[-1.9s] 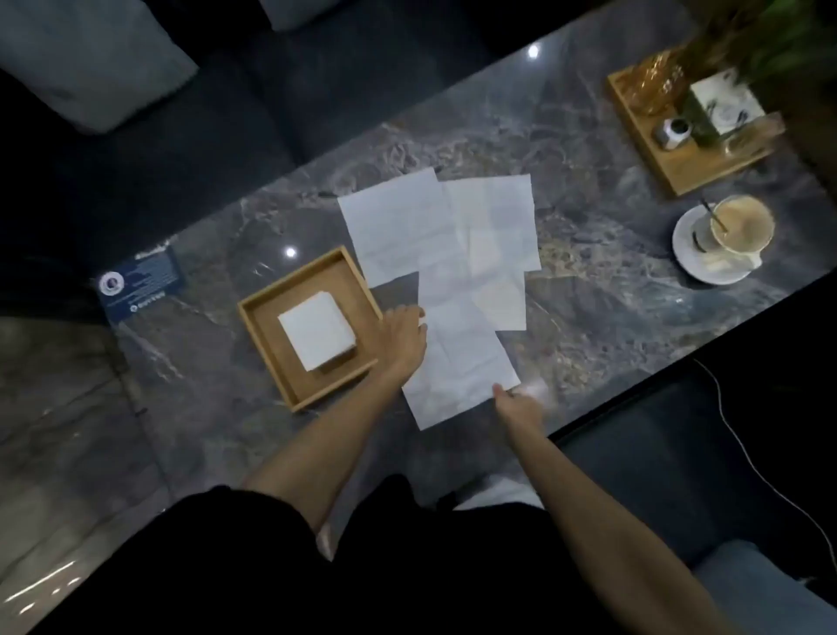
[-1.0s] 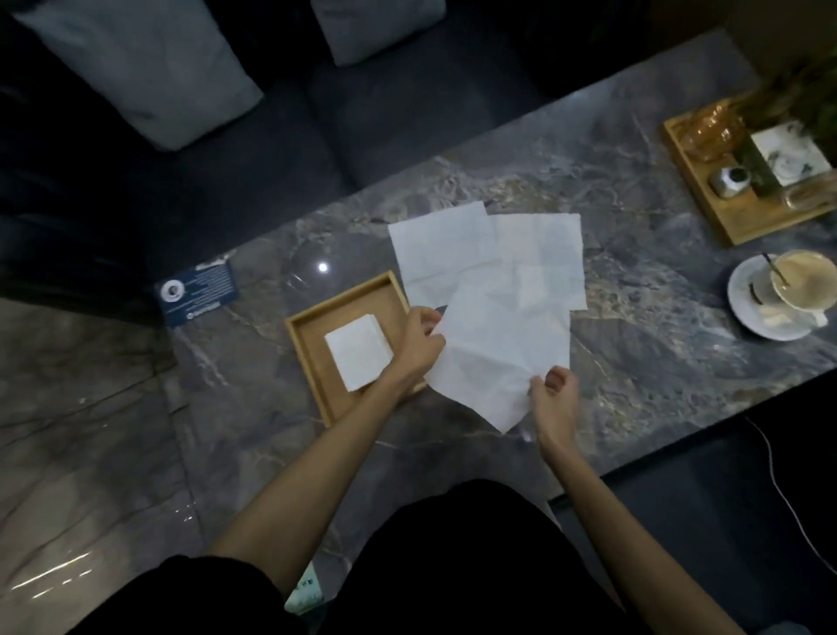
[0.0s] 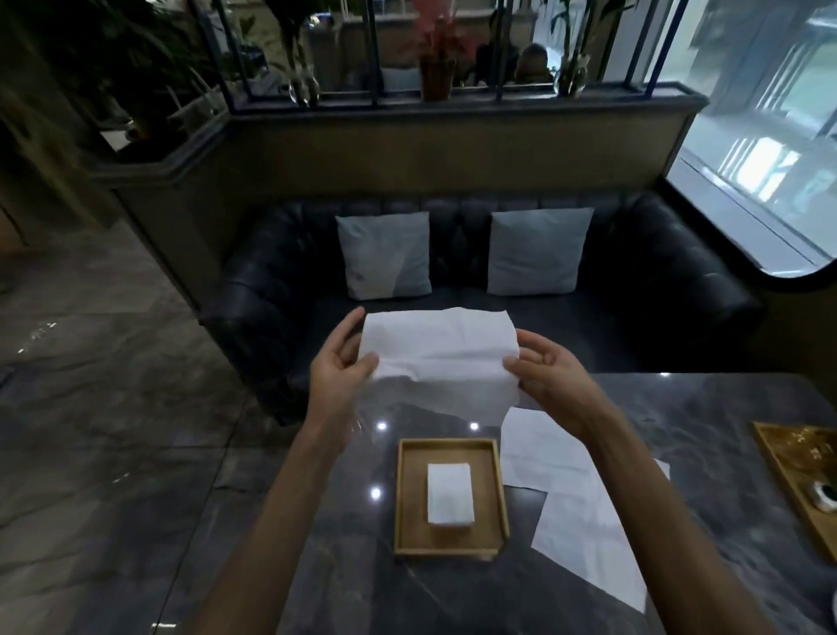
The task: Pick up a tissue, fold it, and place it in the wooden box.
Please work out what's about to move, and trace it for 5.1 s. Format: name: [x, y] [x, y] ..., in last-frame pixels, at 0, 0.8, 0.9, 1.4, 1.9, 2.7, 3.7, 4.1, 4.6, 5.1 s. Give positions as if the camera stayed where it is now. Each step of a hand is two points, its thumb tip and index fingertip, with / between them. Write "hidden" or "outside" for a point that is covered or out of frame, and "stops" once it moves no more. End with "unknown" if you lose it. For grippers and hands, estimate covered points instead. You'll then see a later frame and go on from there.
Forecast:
white paper tissue: [439, 357] [471, 310] [463, 321] [449, 302] [464, 315] [458, 287] [497, 272] [473, 275] [483, 269] [490, 269]
left hand: [379, 357]/[360, 310] [384, 270]/[380, 232] [381, 279]/[385, 246] [354, 269]/[360, 245] [359, 285]/[371, 261] [440, 252]/[450, 249] [443, 244]/[457, 237] [448, 257]/[444, 233] [434, 252]/[434, 229] [433, 244]/[442, 237]
right hand: [504, 364]/[498, 334] [548, 280]/[544, 250] [531, 298]/[524, 280] [539, 273]/[525, 280] [541, 260]/[513, 270] [487, 249]/[467, 258] [529, 206]/[519, 218] [496, 239]/[483, 228] [500, 246]/[490, 242] [506, 249]/[494, 246]

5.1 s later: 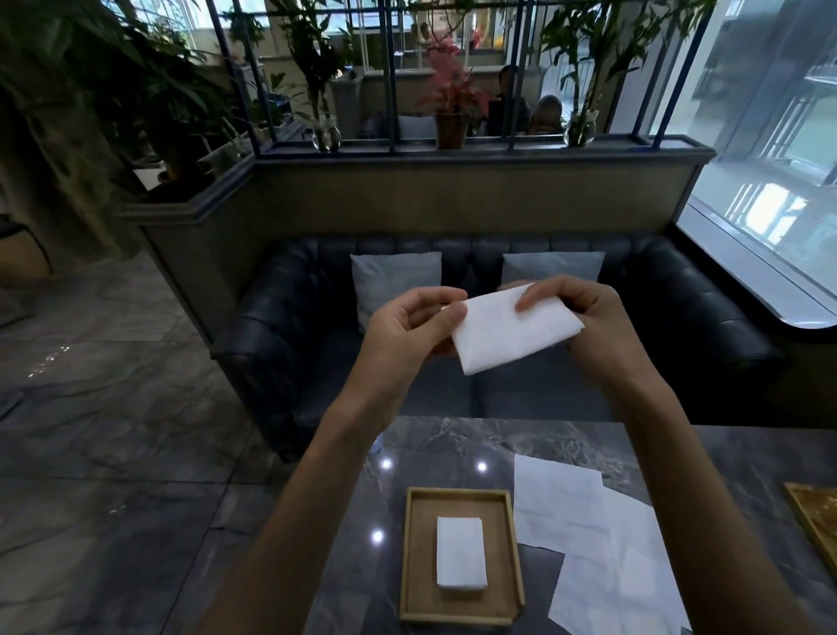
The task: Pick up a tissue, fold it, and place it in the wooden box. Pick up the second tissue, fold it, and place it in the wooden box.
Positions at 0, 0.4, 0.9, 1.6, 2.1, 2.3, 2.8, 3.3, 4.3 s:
white paper tissue: [511, 329] [477, 355] [464, 398] [463, 557] [458, 557] [463, 552] stops
white paper tissue: [560, 505] [560, 505] [560, 505] [560, 505] [560, 505] [560, 505] [560, 505] [575, 488] [390, 420]
left hand: [455, 305]/[464, 296] [441, 356]/[435, 340] [443, 388]/[449, 392] [449, 543]/[443, 543] [446, 542]/[437, 549] [453, 506]/[446, 519] [529, 476]/[515, 465] [527, 472]/[531, 471] [355, 325]/[373, 314]
right hand: [528, 309]/[516, 308] [501, 333]/[506, 289] [481, 396]/[472, 394] [474, 546]/[481, 550] [472, 547]/[482, 553] [524, 530]/[525, 539] [605, 514]/[616, 523] [621, 499]/[624, 502] [432, 385]/[433, 395]

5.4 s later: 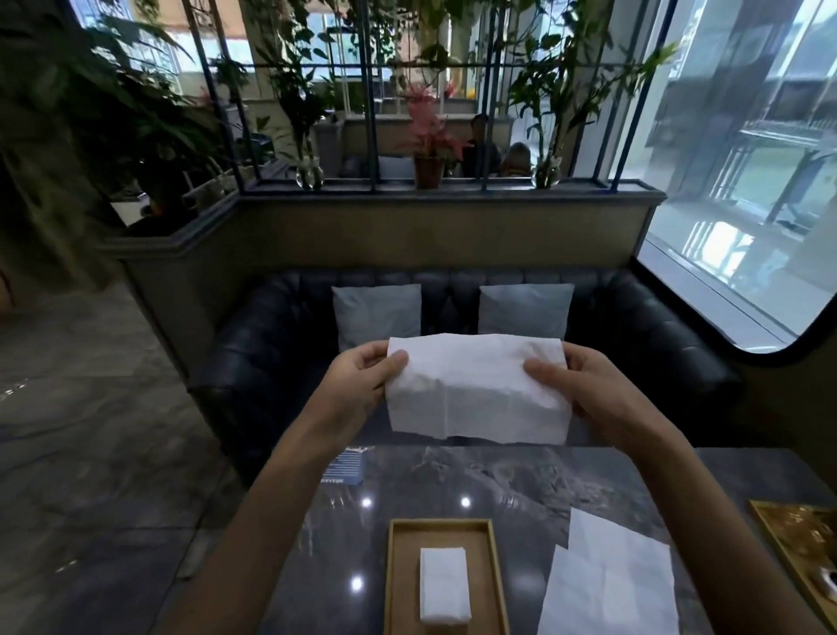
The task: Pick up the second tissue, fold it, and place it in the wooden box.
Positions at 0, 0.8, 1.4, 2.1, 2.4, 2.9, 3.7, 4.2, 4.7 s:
white paper tissue: [479, 386] [478, 354] [464, 336] [444, 341] [492, 399] [441, 340] [436, 341] [436, 333] [427, 304]
left hand: [403, 355]/[410, 349] [406, 336]/[410, 315] [365, 316]/[384, 307] [317, 315]/[345, 299] [455, 367]/[466, 346] [416, 306]/[419, 304] [401, 299]/[399, 289] [380, 268]/[378, 266] [403, 311]/[403, 279]
right hand: [525, 361]/[516, 355] [539, 341]/[531, 319] [546, 313]/[549, 320] [536, 297]/[515, 298] [475, 317]/[467, 347] [497, 293]/[495, 264] [467, 290]/[462, 282] [455, 312]/[465, 243] [454, 319]/[456, 275]

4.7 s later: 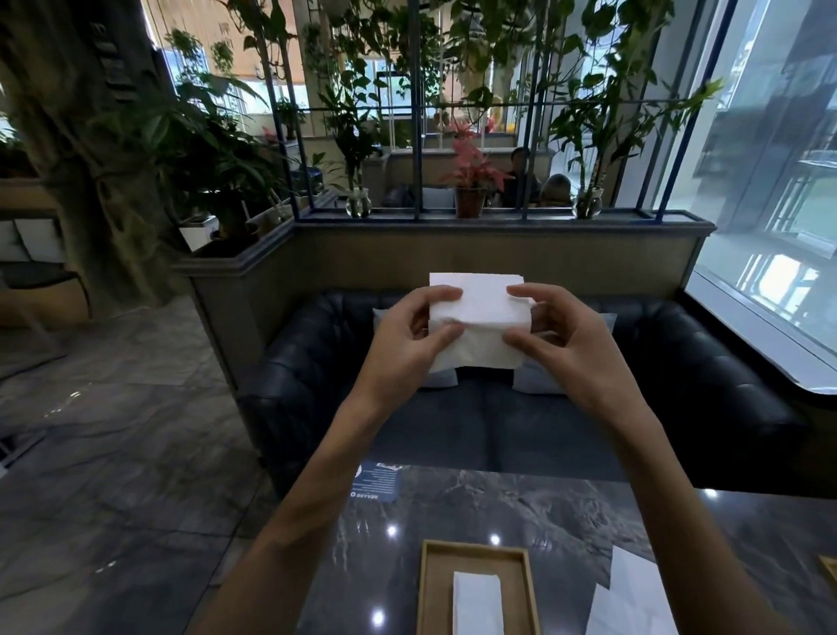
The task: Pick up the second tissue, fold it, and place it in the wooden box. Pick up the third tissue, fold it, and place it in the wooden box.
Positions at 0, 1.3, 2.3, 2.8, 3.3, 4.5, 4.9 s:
white paper tissue: [480, 319] [482, 346] [486, 381] [477, 398] [481, 473] [473, 595] [481, 598]
left hand: [457, 325]/[458, 297] [464, 381]/[482, 367] [461, 354]/[462, 353] [451, 371]/[446, 360] [461, 451]/[459, 448] [518, 561]/[518, 572] outside
right hand: [504, 334]/[507, 294] [494, 337]/[478, 340] [514, 350]/[493, 360] [499, 372]/[487, 378] [499, 453]/[496, 453] [608, 627]/outside outside

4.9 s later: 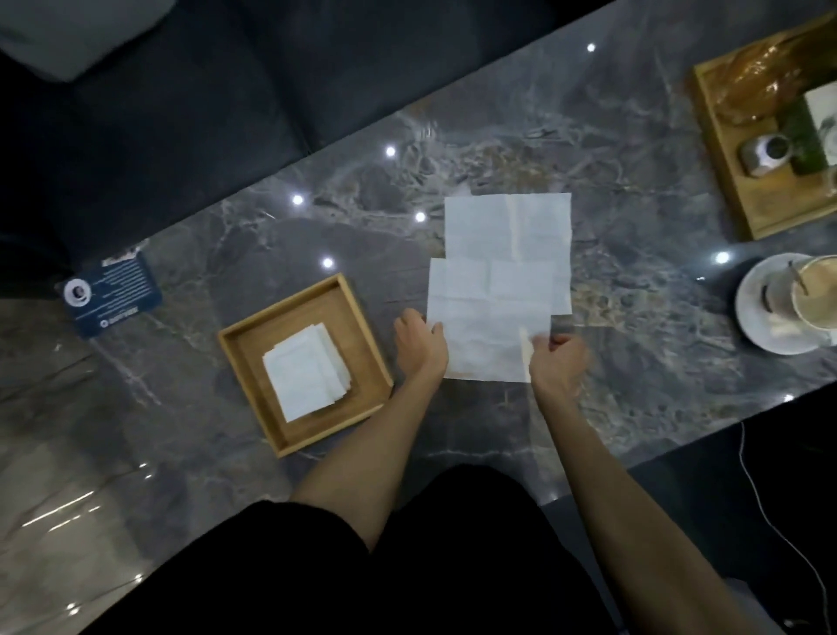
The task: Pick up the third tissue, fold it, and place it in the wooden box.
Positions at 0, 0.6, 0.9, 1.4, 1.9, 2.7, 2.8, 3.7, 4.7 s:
white paper tissue: [490, 319] [471, 337] [348, 400] outside hidden hidden hidden hidden hidden
left hand: [435, 323]/[423, 323] [423, 314]/[420, 296] [312, 364]/[337, 330] unknown
right hand: [543, 333]/[549, 342] [518, 351]/[524, 355] [407, 374]/[429, 303] unknown

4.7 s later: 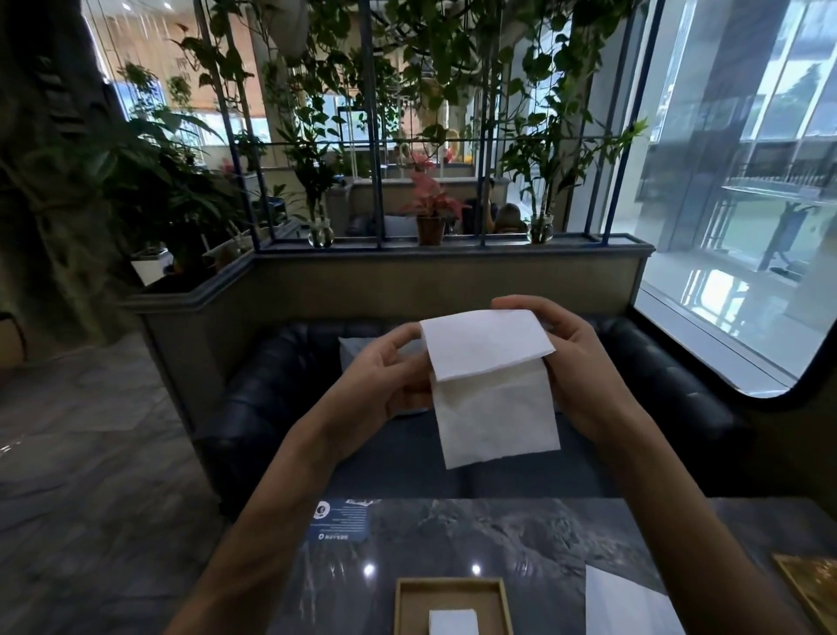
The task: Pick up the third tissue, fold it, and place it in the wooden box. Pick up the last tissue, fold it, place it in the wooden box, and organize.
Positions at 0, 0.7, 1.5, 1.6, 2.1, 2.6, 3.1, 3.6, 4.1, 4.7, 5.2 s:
white paper tissue: [493, 385] [496, 375] [493, 350] [493, 350] [480, 354] [486, 364] [464, 396] [444, 438] [456, 623] [456, 634] [465, 633]
left hand: [445, 353]/[457, 330] [453, 334]/[468, 331] [439, 334]/[447, 318] [436, 330]/[444, 316] [423, 324]/[434, 326] [446, 333]/[448, 333] [444, 403]/[438, 388] [425, 435]/[428, 434] [440, 616]/[439, 617] [438, 626]/[435, 628] [576, 610]/[573, 614]
right hand: [511, 324]/[493, 306] [537, 310]/[514, 310] [506, 337]/[526, 321] [510, 334]/[531, 326] [522, 337]/[540, 332] [526, 334]/[522, 347] [488, 373]/[492, 347] [458, 435]/[453, 432] [472, 625]/[476, 627] [476, 634]/[484, 633] outside

